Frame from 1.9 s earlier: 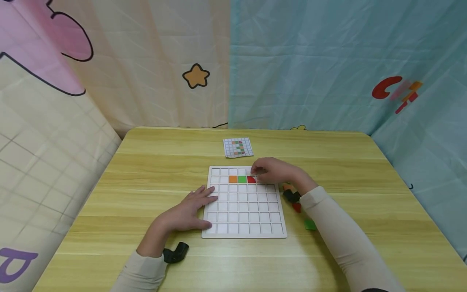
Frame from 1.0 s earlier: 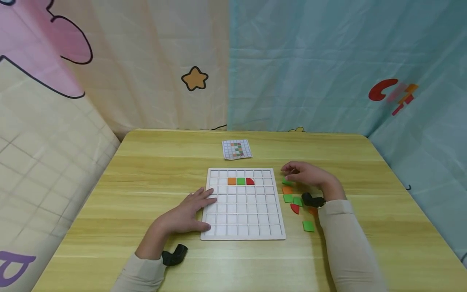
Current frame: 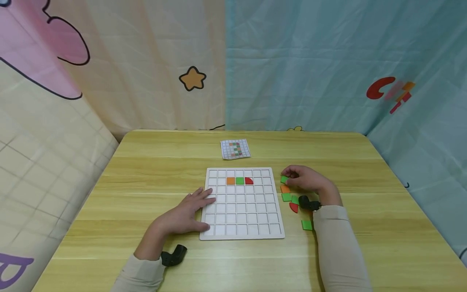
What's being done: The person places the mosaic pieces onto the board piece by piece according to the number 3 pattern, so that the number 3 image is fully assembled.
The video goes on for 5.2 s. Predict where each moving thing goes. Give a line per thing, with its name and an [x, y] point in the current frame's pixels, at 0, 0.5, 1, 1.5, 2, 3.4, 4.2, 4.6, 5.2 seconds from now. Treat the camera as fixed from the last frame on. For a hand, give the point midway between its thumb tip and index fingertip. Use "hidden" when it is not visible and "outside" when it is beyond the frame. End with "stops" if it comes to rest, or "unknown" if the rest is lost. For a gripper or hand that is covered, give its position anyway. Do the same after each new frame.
green square tile: [284, 179] [284, 179] [284, 178] [284, 178] [285, 177] [261, 180] [251, 186] stops
right hand: [283, 180] [283, 179] [283, 179] [283, 180] [283, 179] [257, 182] [246, 188] stops

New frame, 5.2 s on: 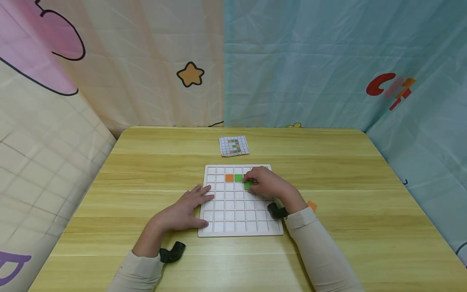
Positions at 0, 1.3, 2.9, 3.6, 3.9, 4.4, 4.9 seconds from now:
orange square tile: [284, 185] [284, 185] [285, 183] [285, 182] [285, 182] [283, 181] [272, 180]
right hand: [244, 188] [275, 179] [283, 183] [283, 183] [283, 183] [280, 182] [269, 182]

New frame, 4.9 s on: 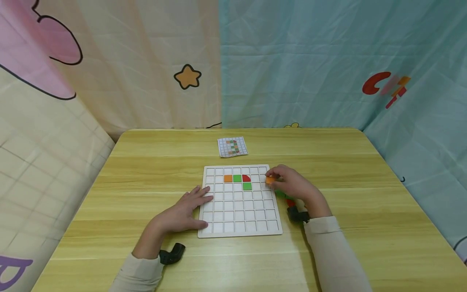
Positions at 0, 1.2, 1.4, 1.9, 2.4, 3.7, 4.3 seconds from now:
orange square tile: [270, 180] [250, 192] [248, 193] stops
right hand: [267, 182] [245, 195] [245, 196] [245, 197] [245, 197] [263, 186] [280, 190]

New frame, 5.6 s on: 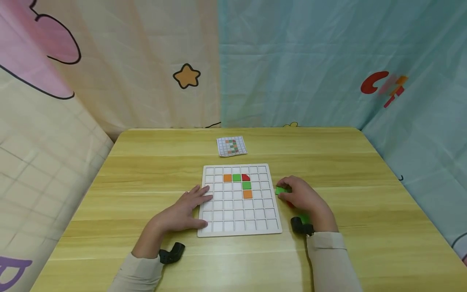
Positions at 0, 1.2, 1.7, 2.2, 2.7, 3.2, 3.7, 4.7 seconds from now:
green square tile: [279, 191] [277, 188] [262, 189] [256, 187] [242, 190] [239, 192] stops
right hand: [277, 192] [275, 189] [259, 192] [252, 190] [238, 193] [235, 194] stops

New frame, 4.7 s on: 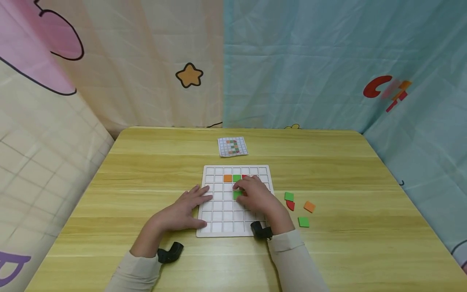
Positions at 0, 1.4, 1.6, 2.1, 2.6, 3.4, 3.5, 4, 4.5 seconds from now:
right hand: [235, 195] [294, 190] [302, 194] [300, 195] [291, 194] stops

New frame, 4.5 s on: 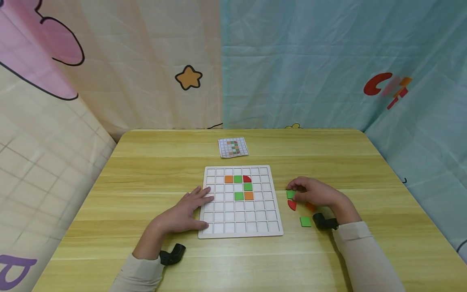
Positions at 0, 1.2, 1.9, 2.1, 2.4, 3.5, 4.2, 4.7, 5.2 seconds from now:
green square tile: [291, 195] [291, 192] [291, 191] [291, 192] [291, 192] [269, 196] [256, 200] [250, 204] [249, 205]
right hand: [290, 195] [288, 193] [289, 193] [289, 193] [289, 193] [266, 198] [253, 203] [247, 206] [245, 207]

